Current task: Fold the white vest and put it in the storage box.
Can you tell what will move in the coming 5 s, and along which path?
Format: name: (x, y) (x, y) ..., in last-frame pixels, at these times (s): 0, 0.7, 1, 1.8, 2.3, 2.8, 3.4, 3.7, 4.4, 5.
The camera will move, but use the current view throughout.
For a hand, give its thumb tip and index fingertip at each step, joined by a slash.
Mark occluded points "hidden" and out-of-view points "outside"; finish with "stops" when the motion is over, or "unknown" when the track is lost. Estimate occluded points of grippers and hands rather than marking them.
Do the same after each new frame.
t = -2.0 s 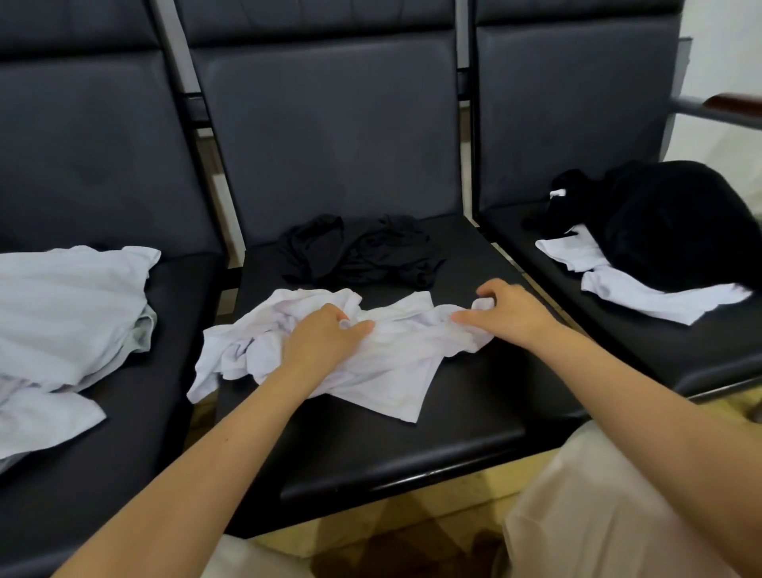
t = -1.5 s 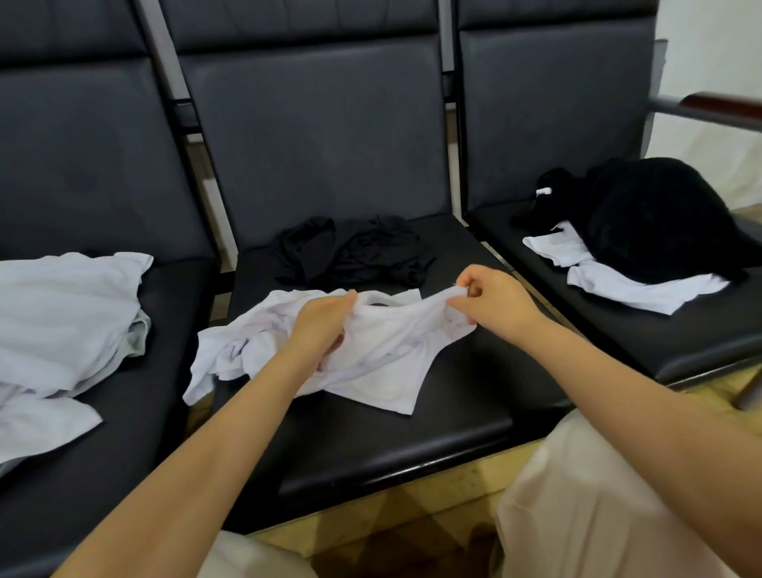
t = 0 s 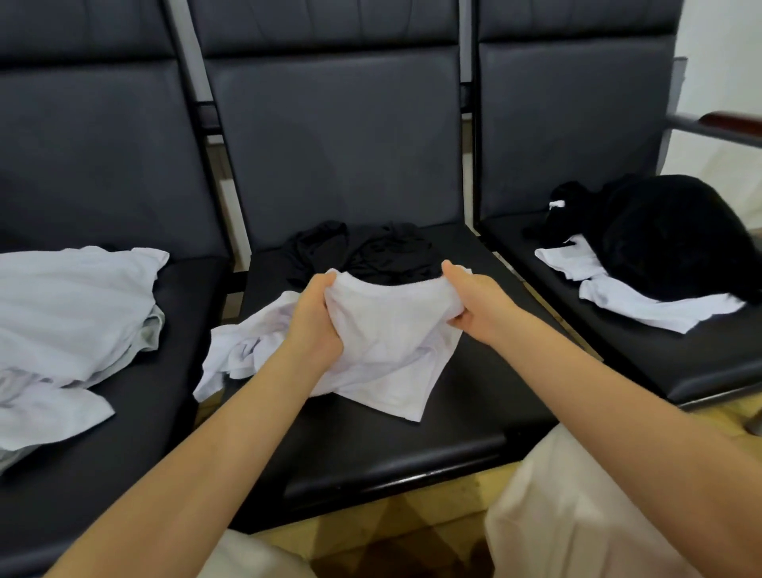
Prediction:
white vest: (369, 338) (310, 121) outside (357, 205) (362, 309) (386, 362) (383, 381) (371, 386) (378, 402) (388, 415)
left hand: (345, 275)/(352, 289) outside unknown
right hand: (436, 266)/(435, 282) outside unknown

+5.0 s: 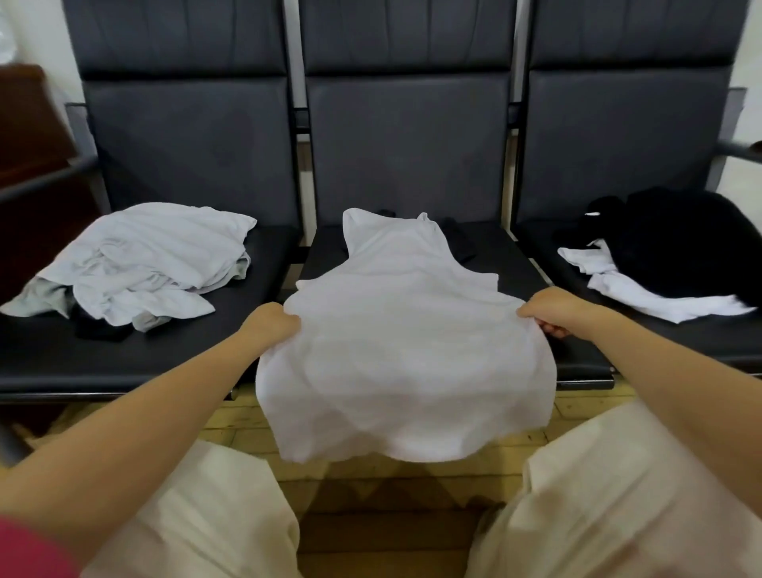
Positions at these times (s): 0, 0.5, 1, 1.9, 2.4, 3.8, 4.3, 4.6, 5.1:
white vest: (402, 343) (401, 334) (399, 330) (398, 291) (397, 289) (399, 316) (406, 320) (406, 320) (401, 312)
left hand: (293, 321)/(282, 328) (332, 269)/(317, 269) (298, 270)/(304, 267) (361, 207)/(358, 217) (327, 168)/(329, 176) (355, 236)/(333, 222) (389, 279)/(388, 283) (391, 325)/(387, 325) (379, 321)/(372, 324)
right hand: (523, 314)/(536, 317) (475, 274)/(485, 287) (497, 266)/(500, 262) (418, 213)/(421, 222) (443, 163)/(434, 163) (434, 228)/(455, 221) (444, 257)/(446, 249) (431, 312)/(429, 314) (421, 324)/(425, 319)

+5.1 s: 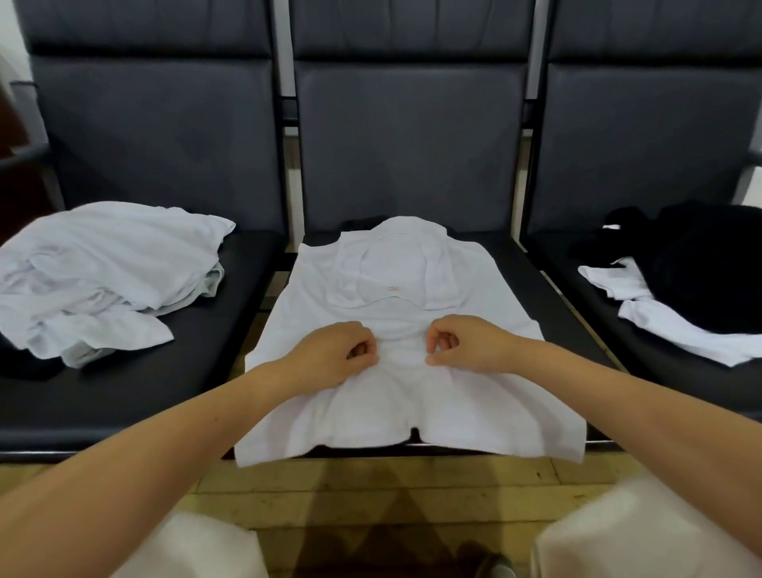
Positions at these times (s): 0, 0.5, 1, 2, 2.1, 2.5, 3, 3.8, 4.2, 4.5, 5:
white vest: (402, 343) (403, 317) (401, 304) (404, 344) (402, 344) (400, 331) (399, 310) (407, 304) (421, 326) (427, 331) (385, 338)
left hand: (376, 356)/(367, 360) (392, 368)/(382, 349) (370, 310)/(365, 318) (325, 346)/(323, 354) (311, 340)/(308, 363) (268, 283)/(270, 297) (295, 244)/(294, 261) (366, 296)/(358, 276) (401, 357)/(395, 330) (372, 337)/(362, 321) (341, 317)/(338, 327)
right hand: (426, 360)/(432, 354) (420, 359)/(428, 354) (436, 320)/(440, 317) (464, 361)/(470, 376) (467, 343)/(497, 370) (498, 301)/(515, 314) (490, 247)/(491, 258) (476, 306)/(510, 296) (527, 290)/(522, 304) (537, 280)/(533, 284) (410, 297)/(401, 304)

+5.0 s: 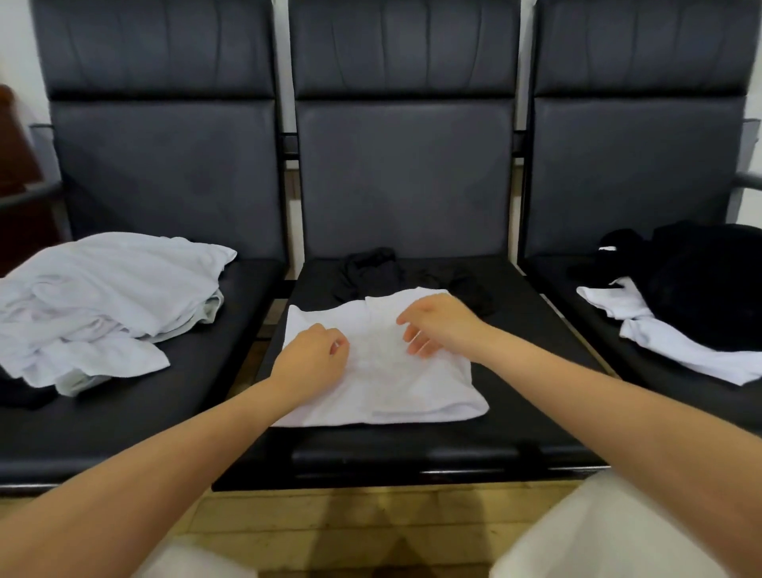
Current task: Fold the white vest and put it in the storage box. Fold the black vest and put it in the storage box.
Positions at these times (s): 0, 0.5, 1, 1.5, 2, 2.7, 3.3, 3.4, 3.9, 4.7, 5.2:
white vest: (383, 361) (398, 358) (394, 360) (433, 352) (398, 365) (347, 313) (108, 254) (27, 269) outside outside outside
left hand: (339, 340)/(336, 351) (383, 320)/(380, 326) (380, 339)/(366, 327) (339, 332)/(339, 327) (349, 335)/(329, 362) (291, 243)/(327, 256) (53, 204)/(99, 213) outside outside outside (102, 311)/(118, 319)
right hand: (407, 318)/(398, 325) (426, 350)/(452, 337) (440, 340)/(441, 344) (456, 287)/(459, 297) (404, 335)/(432, 350) (350, 282)/(346, 276) (182, 278)/(179, 276) (132, 272)/(129, 284) outside outside (214, 279)/(211, 302)

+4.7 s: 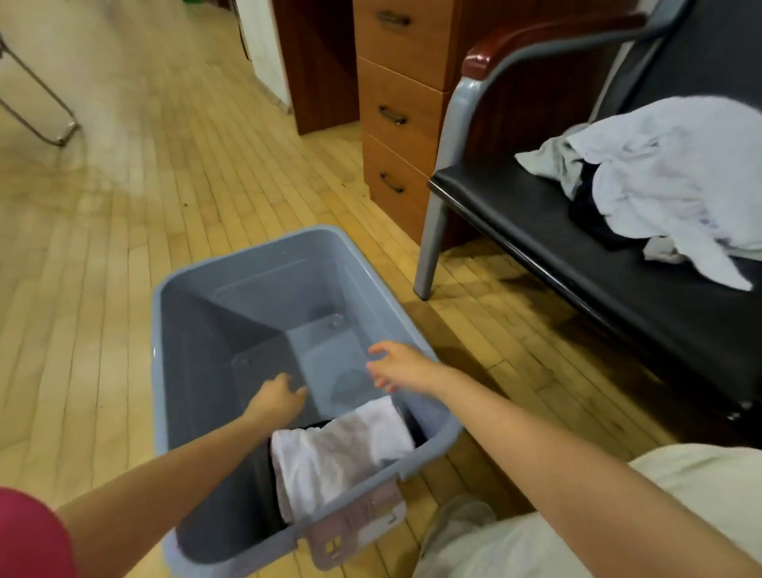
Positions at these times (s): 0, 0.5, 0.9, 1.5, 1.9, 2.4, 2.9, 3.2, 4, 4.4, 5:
left hand: (307, 384)/(294, 383) outside outside outside outside outside outside outside outside outside outside
right hand: (369, 362)/(370, 350) outside outside outside unknown

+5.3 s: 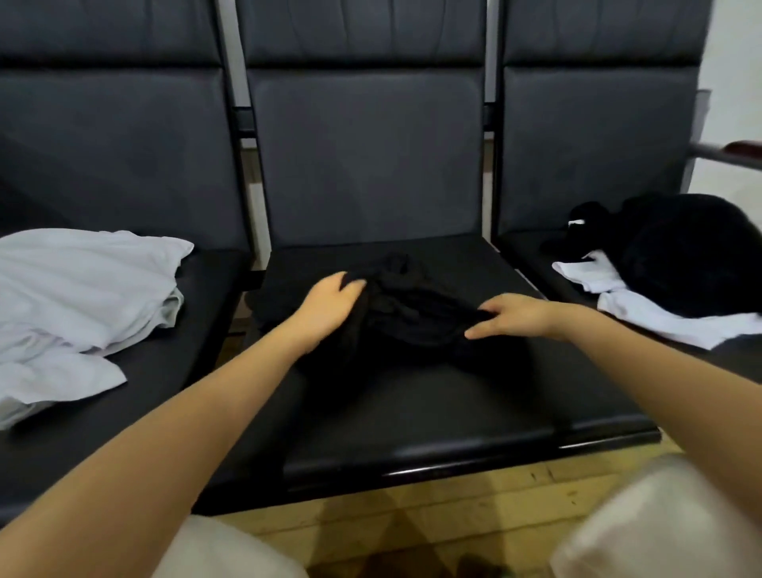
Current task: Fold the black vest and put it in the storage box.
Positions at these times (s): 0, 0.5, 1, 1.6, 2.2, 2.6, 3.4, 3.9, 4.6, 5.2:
black vest: (399, 319) (397, 320) (397, 281) (391, 295) (407, 337) (405, 327) (376, 337) (367, 286) outside (367, 127)
left hand: (364, 282)/(367, 282) (352, 284)/(340, 283) (321, 234)/(337, 246) (281, 226)/(279, 239) (420, 272)/(408, 290) (396, 268)/(397, 264) (376, 363)/(375, 367) (289, 197)/(294, 193) unknown
right hand: (461, 330)/(469, 329) (462, 282)/(466, 285) (489, 214)/(476, 220) (512, 208)/(494, 211) (481, 313)/(490, 305) (471, 304)/(481, 305) (451, 312)/(453, 307) (473, 187)/(461, 188) unknown

